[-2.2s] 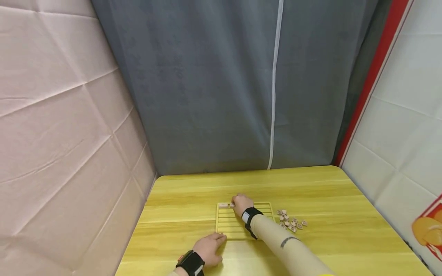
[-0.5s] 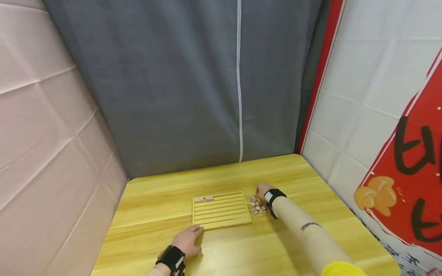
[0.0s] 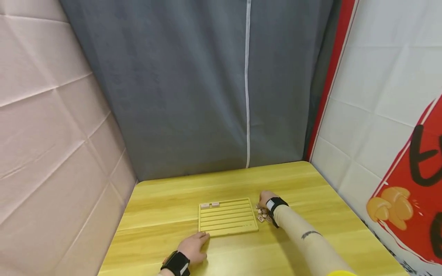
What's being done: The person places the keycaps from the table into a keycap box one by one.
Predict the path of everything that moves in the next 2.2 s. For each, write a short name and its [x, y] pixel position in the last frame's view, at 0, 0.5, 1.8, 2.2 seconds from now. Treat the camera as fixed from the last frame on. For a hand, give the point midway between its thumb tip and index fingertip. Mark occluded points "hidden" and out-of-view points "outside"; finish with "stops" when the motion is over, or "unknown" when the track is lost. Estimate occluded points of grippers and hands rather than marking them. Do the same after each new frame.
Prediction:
right hand: [260, 208] [259, 207] [237, 198] unknown

